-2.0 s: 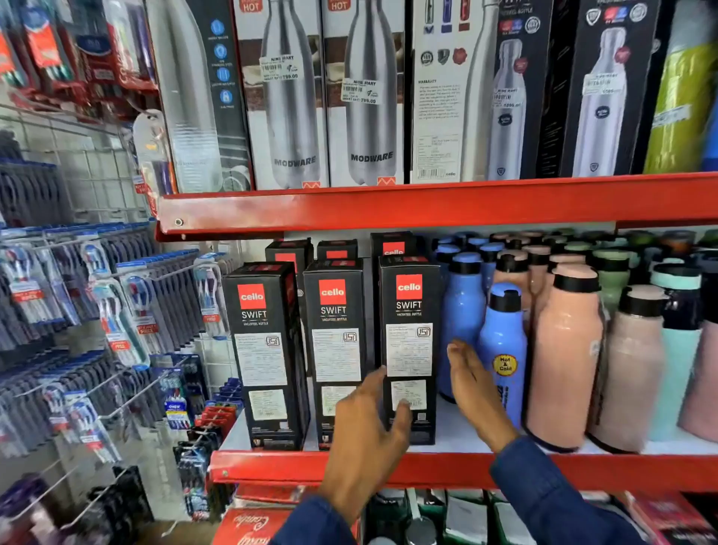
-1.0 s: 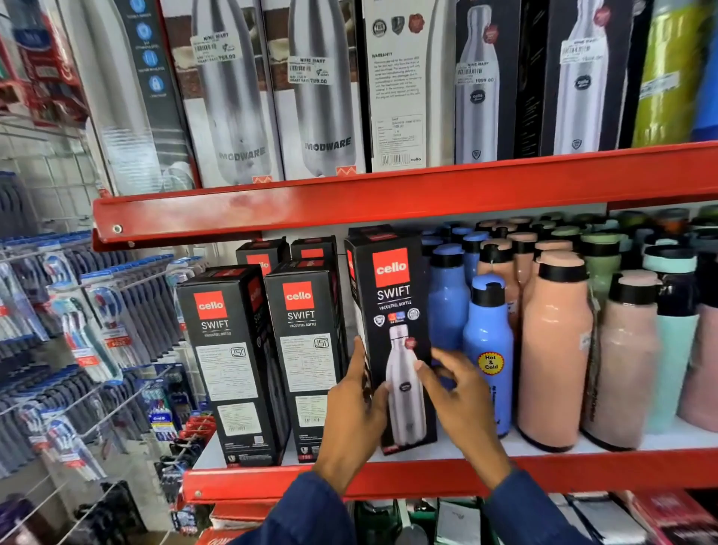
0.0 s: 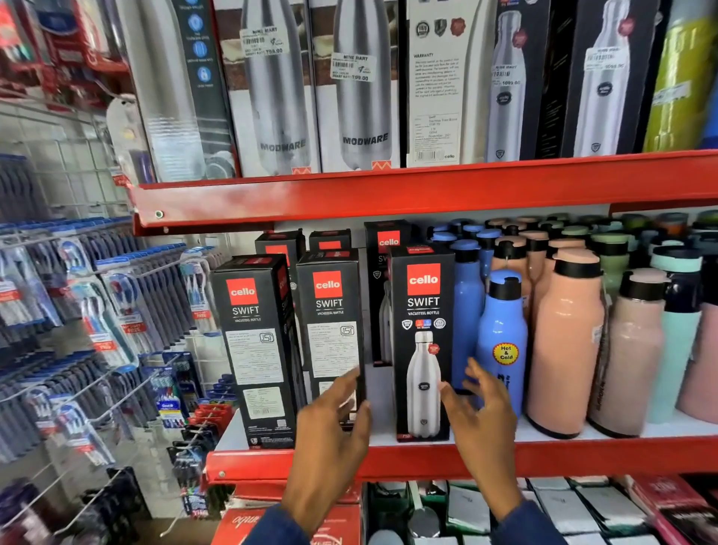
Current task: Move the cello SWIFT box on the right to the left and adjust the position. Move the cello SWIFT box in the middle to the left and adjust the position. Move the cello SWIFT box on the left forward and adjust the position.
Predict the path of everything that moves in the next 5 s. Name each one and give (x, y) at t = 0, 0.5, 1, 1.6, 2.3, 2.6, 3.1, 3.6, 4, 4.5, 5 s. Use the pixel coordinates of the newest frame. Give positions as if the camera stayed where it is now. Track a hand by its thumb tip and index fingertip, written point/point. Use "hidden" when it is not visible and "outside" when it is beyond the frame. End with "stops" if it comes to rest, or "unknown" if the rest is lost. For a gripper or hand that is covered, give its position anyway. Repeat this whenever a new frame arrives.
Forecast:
black cello SWIFT bottle box: (333, 342) (333, 342) (326, 333) (337, 335) (348, 348) stops
left hand: (370, 404)/(363, 363) (340, 388)/(310, 350) (331, 384)/(302, 338) (334, 391)/(298, 327) (328, 389)/(322, 347) (326, 393)/(322, 357) (274, 394)/(228, 357) (263, 387)/(223, 349) (245, 392)/(255, 350) (252, 425)/(251, 404) (247, 433)/(249, 424)
right hand: (445, 387)/(468, 360) (355, 389)/(377, 350) (373, 372)/(357, 349) (364, 380)/(376, 345) (370, 389)/(379, 363) (370, 389)/(379, 364) (295, 381)/(294, 354) (285, 372)/(289, 343) (276, 382)/(283, 364) (284, 416)/(291, 401) (282, 434)/(283, 421)

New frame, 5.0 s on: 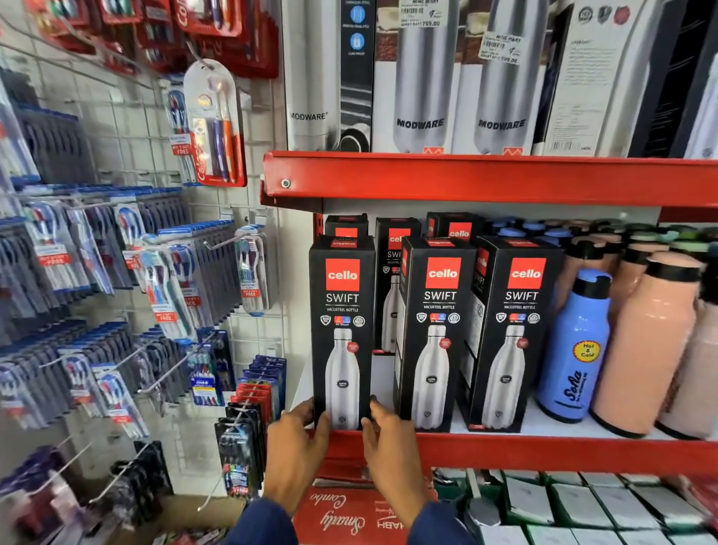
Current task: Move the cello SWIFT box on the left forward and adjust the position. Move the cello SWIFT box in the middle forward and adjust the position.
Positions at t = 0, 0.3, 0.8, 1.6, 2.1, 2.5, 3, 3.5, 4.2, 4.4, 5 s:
black cello SWIFT bottle box: (434, 335) (434, 335) (434, 335) (429, 334) (421, 335) stops
left hand: (327, 413)/(326, 404) (326, 414)/(323, 406) (360, 419)/(367, 406) (416, 426)/(401, 394) (417, 428)/(396, 398) (432, 422)/(421, 395) (508, 434)/(471, 390) (521, 427)/(495, 395) (507, 429)/(475, 394) (503, 429)/(474, 395) (427, 423)/(401, 394)
right hand: (363, 416)/(360, 404) (364, 424)/(367, 394) (433, 431)/(431, 420) (460, 431)/(450, 407) (454, 435)/(448, 410) (491, 440)/(482, 426) (528, 432)/(533, 392) (529, 442)/(513, 393) (530, 444)/(517, 402) (530, 438)/(541, 398) (451, 441)/(463, 397)

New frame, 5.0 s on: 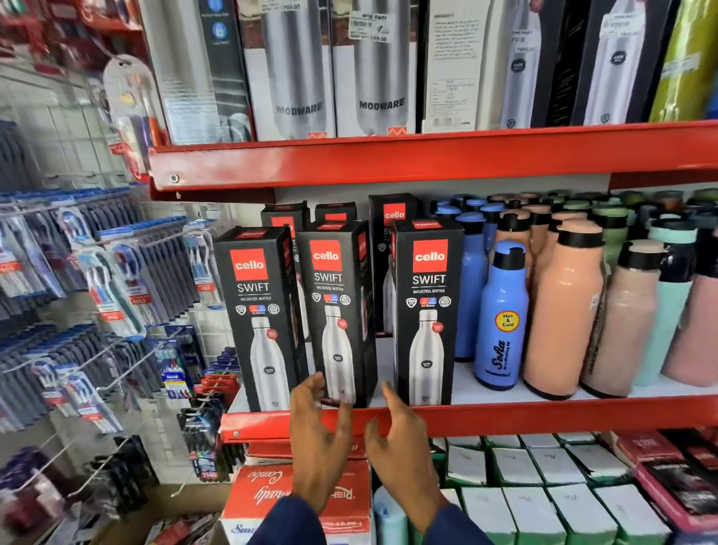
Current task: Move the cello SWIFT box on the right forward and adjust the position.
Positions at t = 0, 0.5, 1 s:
left hand: (347, 399)/(323, 374) (353, 397)/(313, 365) (324, 392)/(317, 369)

